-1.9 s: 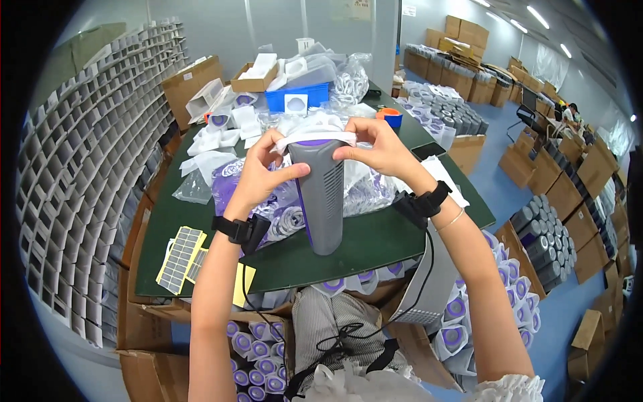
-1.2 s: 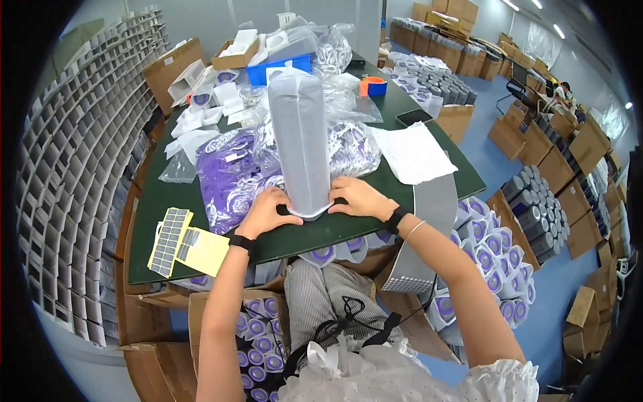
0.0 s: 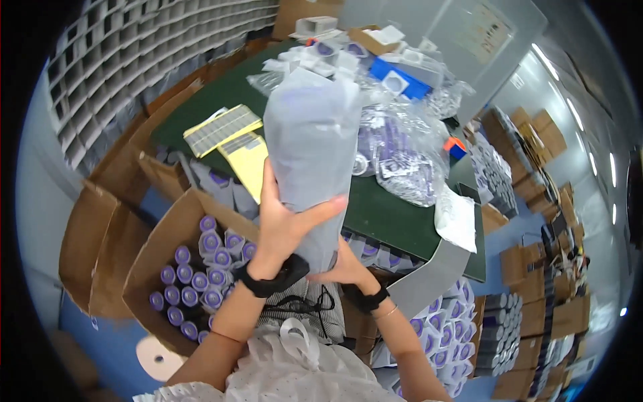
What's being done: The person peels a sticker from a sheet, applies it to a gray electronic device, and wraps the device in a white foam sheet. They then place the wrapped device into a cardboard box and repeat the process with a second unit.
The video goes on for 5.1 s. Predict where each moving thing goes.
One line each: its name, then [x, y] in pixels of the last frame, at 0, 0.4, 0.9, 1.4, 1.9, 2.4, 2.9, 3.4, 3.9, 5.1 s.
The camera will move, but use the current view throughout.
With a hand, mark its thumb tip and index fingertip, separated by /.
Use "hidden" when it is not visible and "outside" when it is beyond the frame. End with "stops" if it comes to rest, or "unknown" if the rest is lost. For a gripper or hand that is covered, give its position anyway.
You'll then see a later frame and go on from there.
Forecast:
gray tower device with purple trim: [313, 176] [210, 249] [177, 248] [190, 231] [192, 223] [211, 233] stops
white foam sleeve: [313, 171] [199, 247] [169, 232] [193, 222] [194, 219] [212, 233] stops
gray tower device with purple trim: hidden hidden hidden hidden hidden hidden [152, 211] [367, 217] [377, 200] [378, 207]
left hand: [338, 200]/[296, 150] [181, 235]/[201, 223] [167, 239]/[182, 231] [185, 222]/[196, 220] [181, 230]/[184, 234] [203, 222]/[189, 216] [124, 215]/[110, 183] [282, 176]/[289, 163] [322, 170]/[319, 156] [378, 314]/[378, 307]
right hand: [311, 276]/[317, 221] [285, 294]/[281, 240] [348, 270]/[345, 263] [374, 302]/[370, 298] [372, 313]/[368, 310] [363, 335]/[359, 333] [331, 283]/[335, 275] [437, 260]/[419, 243] [423, 236]/[429, 227] [384, 312]/[394, 304]

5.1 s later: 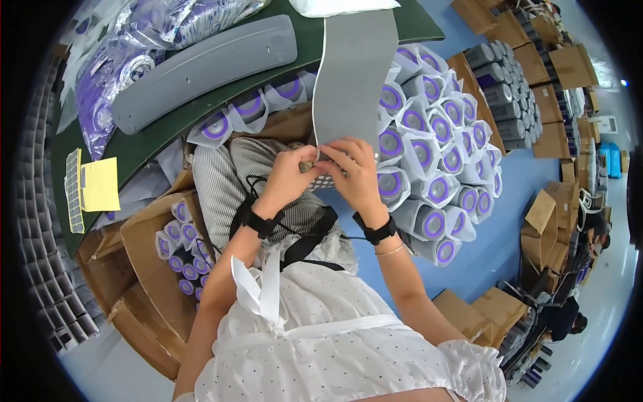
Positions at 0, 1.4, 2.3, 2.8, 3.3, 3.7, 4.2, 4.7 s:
long gray strip of dot stickers: [350, 95] [345, 63] [310, 49] [310, 49] [310, 49] [310, 49] [310, 49] [340, 78]
left hand: [323, 170]/[318, 161] [371, 144]/[377, 122] [249, 33]/[237, 17] [269, 33]/[239, 20] [270, 20]/[237, 18] [271, 20]/[237, 15] [269, 33]/[231, 14] [282, 33]/[235, 10]
right hand: [324, 166]/[324, 150] [392, 131]/[388, 134] [270, 72]/[286, 33] [282, 66]/[308, 27] [278, 61]/[304, 20] [276, 61]/[289, 23] [394, 126]/[404, 111] [356, 156]/[378, 126]

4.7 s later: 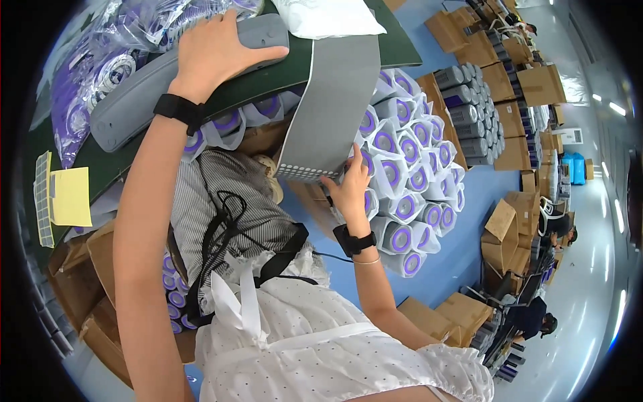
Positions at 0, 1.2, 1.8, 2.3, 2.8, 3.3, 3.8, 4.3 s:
gray tower device with purple trim: [187, 74] [186, 79] [186, 79] [199, 75] [201, 72] [204, 70] [205, 59] [205, 57]
long gray strip of dot stickers: [334, 109] [349, 104] [339, 102] [361, 119] [348, 107] stops
left hand: [277, 52]/[232, 20] [357, 177]/[356, 163] [361, 161]/[358, 160] [109, 136]/[102, 131] [120, 132]/[109, 125] [123, 124]/[94, 108] [118, 104]/[114, 91] [113, 101]/[115, 92]
right hand: [328, 175]/[352, 148] [368, 172]/[366, 161] [375, 176]/[381, 169] [404, 171]/[414, 173] [347, 171]/[362, 156] [155, 152]/[139, 136] [142, 130]/[125, 124] [134, 130]/[124, 121]

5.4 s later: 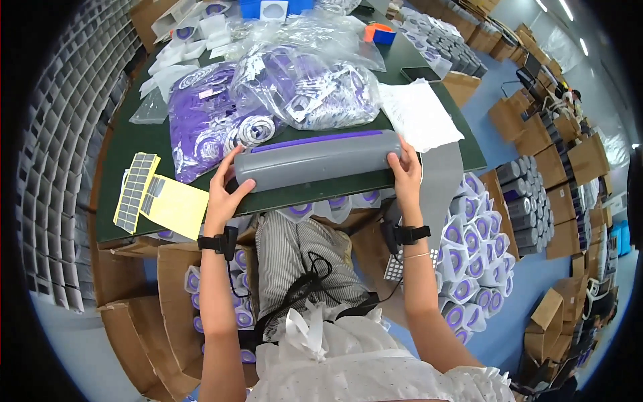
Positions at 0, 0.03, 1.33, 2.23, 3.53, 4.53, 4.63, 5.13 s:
gray tower device with purple trim: [318, 160] [318, 160] [302, 147] [316, 147] [310, 148] stops
yellow sheet with a few silver labels: [175, 206] [175, 206] [175, 206] [175, 206] [226, 246] [266, 267] [265, 266] [261, 250]
small rectangular silver label: hidden hidden hidden hidden [217, 242] [266, 263] stops
left hand: [256, 185]/[239, 147] [255, 185]/[240, 147] [222, 144]/[226, 136] [227, 151]/[228, 141] [221, 245]/[214, 244] [275, 264]/[269, 259] [276, 265]/[268, 259] [256, 249]/[248, 239]
right hand: [389, 153]/[395, 136] [388, 153]/[394, 136] [374, 132]/[376, 135] [357, 222]/[357, 215] [302, 270]/[295, 256] [290, 260]/[280, 255] [290, 261]/[278, 253] [287, 264]/[285, 259]

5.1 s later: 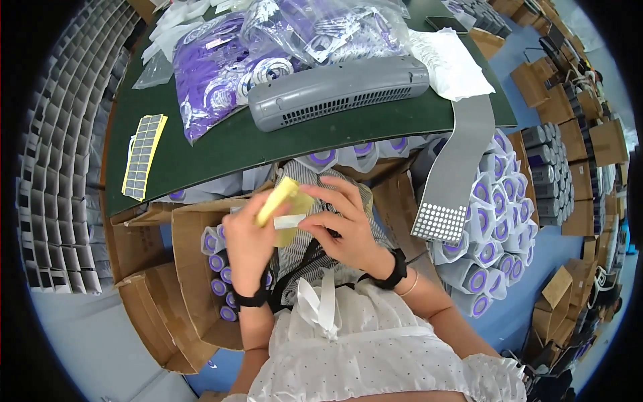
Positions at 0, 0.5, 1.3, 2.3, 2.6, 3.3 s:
yellow sheet with a few silver labels: [283, 204] [163, 128] [158, 128] stops
small rectangular silver label: [289, 221] [362, 81] [350, 86] [349, 87] [348, 85] [343, 81]
left hand: [278, 204]/[269, 192] [200, 138]/[184, 132] [195, 141]/[189, 140] [194, 140]/[190, 143] [195, 141]/[190, 143] [203, 135]/[192, 131]
right hand: [313, 219]/[311, 214] [370, 91]/[372, 71] [362, 93]/[362, 78] [361, 94]/[361, 79] [355, 103]/[357, 76] [312, 125]/[339, 69]

